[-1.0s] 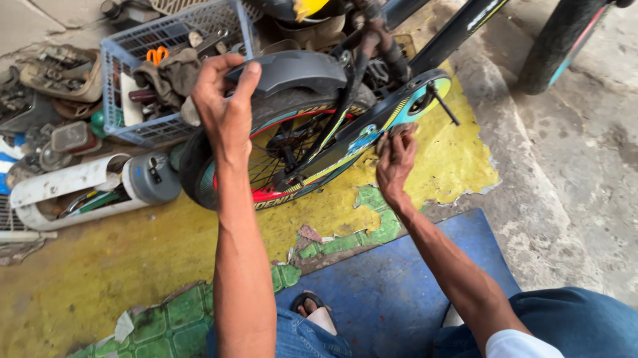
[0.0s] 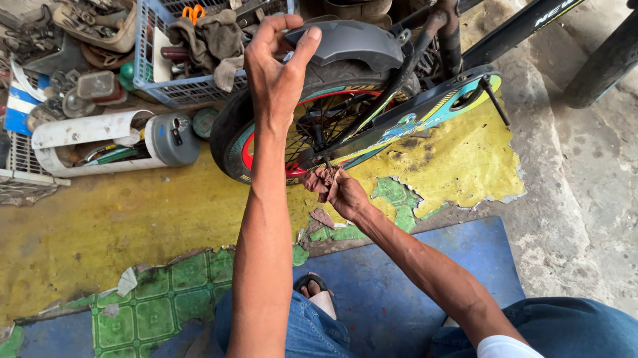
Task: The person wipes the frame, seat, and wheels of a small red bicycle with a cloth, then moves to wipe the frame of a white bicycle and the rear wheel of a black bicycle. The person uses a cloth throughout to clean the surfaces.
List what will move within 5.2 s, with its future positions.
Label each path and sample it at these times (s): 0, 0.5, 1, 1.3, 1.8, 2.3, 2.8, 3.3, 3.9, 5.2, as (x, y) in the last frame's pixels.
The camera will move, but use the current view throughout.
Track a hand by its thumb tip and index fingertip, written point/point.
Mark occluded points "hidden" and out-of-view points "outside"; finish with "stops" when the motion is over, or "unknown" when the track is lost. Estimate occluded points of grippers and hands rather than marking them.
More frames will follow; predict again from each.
dirty reddish-brown cloth: (322, 181) (329, 168) (310, 178) (389, 127) (391, 125) (387, 126) (387, 128) (407, 119) stops
left hand: (314, 33)/(302, 24) (315, 33)/(302, 24) (304, 48)/(283, 37) (316, 165)/(314, 151) (312, 161)/(307, 148) (313, 160)/(306, 149) (317, 160)/(311, 151) (313, 164)/(307, 147) (315, 164)/(309, 177) (313, 163)/(310, 179)
right hand: (332, 176)/(322, 172) (333, 178)/(328, 166) (319, 183)/(309, 170) (387, 143)/(386, 131) (395, 136)/(394, 118) (392, 139)/(385, 121) (396, 144)/(390, 123) (411, 131)/(411, 109) stops

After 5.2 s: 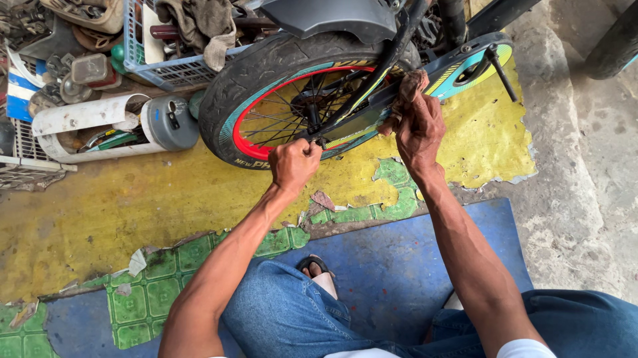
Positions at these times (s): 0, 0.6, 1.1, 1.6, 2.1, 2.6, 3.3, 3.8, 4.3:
dirty reddish-brown cloth: (407, 94) (407, 95) (408, 94) (410, 94) (410, 93) (410, 95) (408, 95) (379, 104) (425, 10)
left hand: (311, 144)/(308, 160) (308, 148)/(309, 146) (310, 144)/(299, 133) (310, 144)/(300, 132) (310, 143)/(303, 131) (313, 145)/(306, 138) (315, 148)/(304, 139) (320, 140)/(309, 132) (381, 85)/(375, 62)
right hand: (412, 112)/(409, 86) (412, 112)/(410, 86) (410, 107)/(408, 86) (413, 107)/(413, 85) (416, 109)/(412, 83) (414, 108)/(412, 84) (408, 109)/(409, 85) (379, 119)/(376, 105) (418, 37)/(420, 20)

